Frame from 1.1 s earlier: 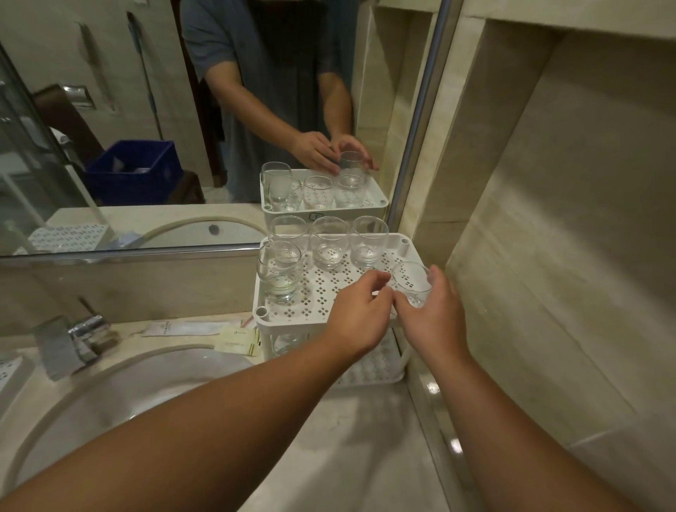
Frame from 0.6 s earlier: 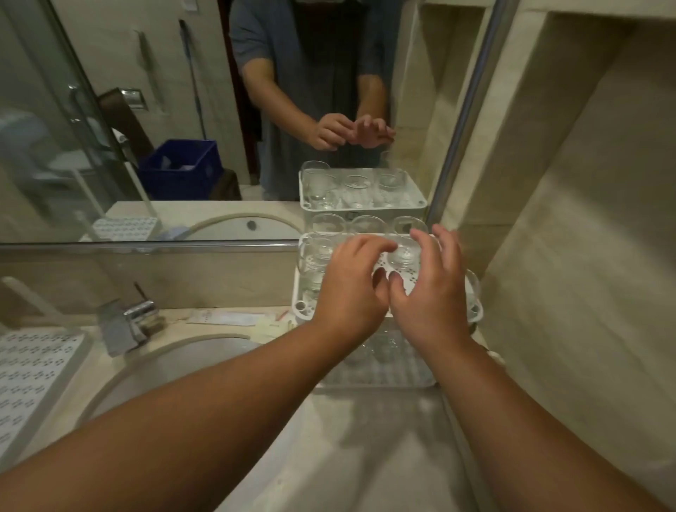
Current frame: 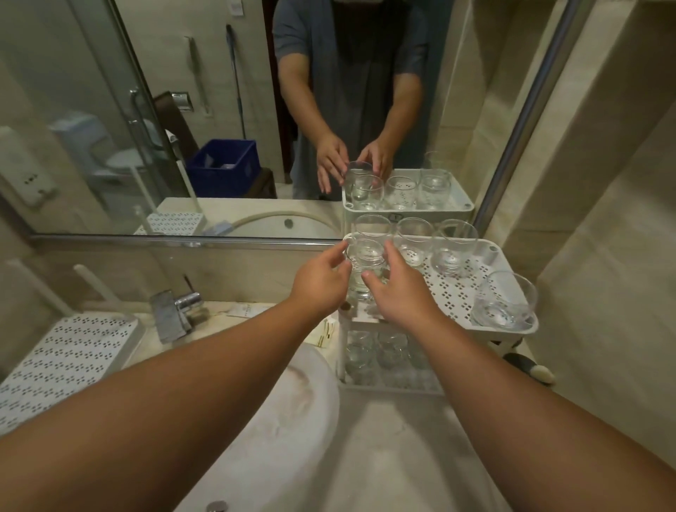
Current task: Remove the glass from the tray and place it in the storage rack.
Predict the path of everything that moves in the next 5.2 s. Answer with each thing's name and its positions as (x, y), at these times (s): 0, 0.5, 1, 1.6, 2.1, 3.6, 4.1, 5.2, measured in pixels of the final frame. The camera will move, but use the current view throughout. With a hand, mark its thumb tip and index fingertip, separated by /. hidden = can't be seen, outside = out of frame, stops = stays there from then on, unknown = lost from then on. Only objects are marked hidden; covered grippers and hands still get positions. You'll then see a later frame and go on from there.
clear drinking glass: (365, 267) (373, 283) (371, 286) (371, 294) stops
clear drinking glass: (452, 245) (452, 245) (452, 245) (452, 245) (452, 245) (451, 243) (459, 241) (478, 236)
left hand: (347, 258)/(346, 237) (360, 272)/(357, 250) (351, 282)/(354, 261) (349, 235)/(337, 214) (371, 243)/(362, 208) (424, 230)/(424, 211) (450, 232)/(443, 247) (461, 249)/(475, 215)
right hand: (361, 269)/(387, 235) (375, 279)/(396, 247) (366, 291)/(387, 257) (389, 227)/(391, 204) (375, 240)/(381, 215) (467, 236)/(447, 210) (455, 249)/(468, 215) (483, 236)/(493, 202)

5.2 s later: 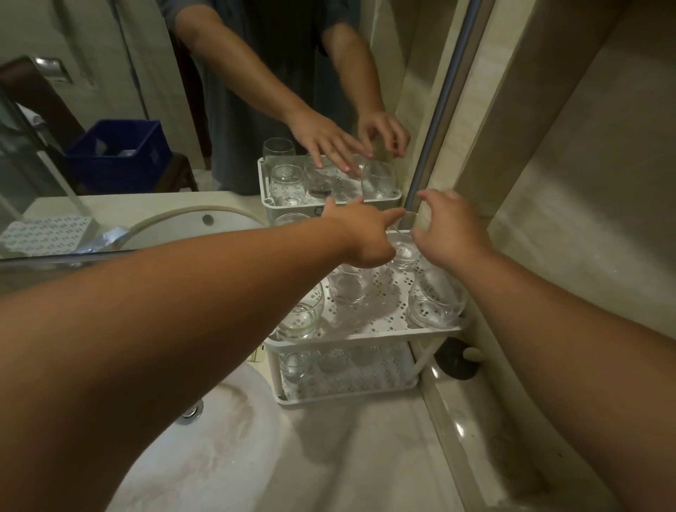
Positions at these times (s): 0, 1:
left hand: (390, 247)/(402, 208) (373, 278)/(360, 244)
right hand: (412, 230)/(419, 193) (380, 251)/(373, 234)

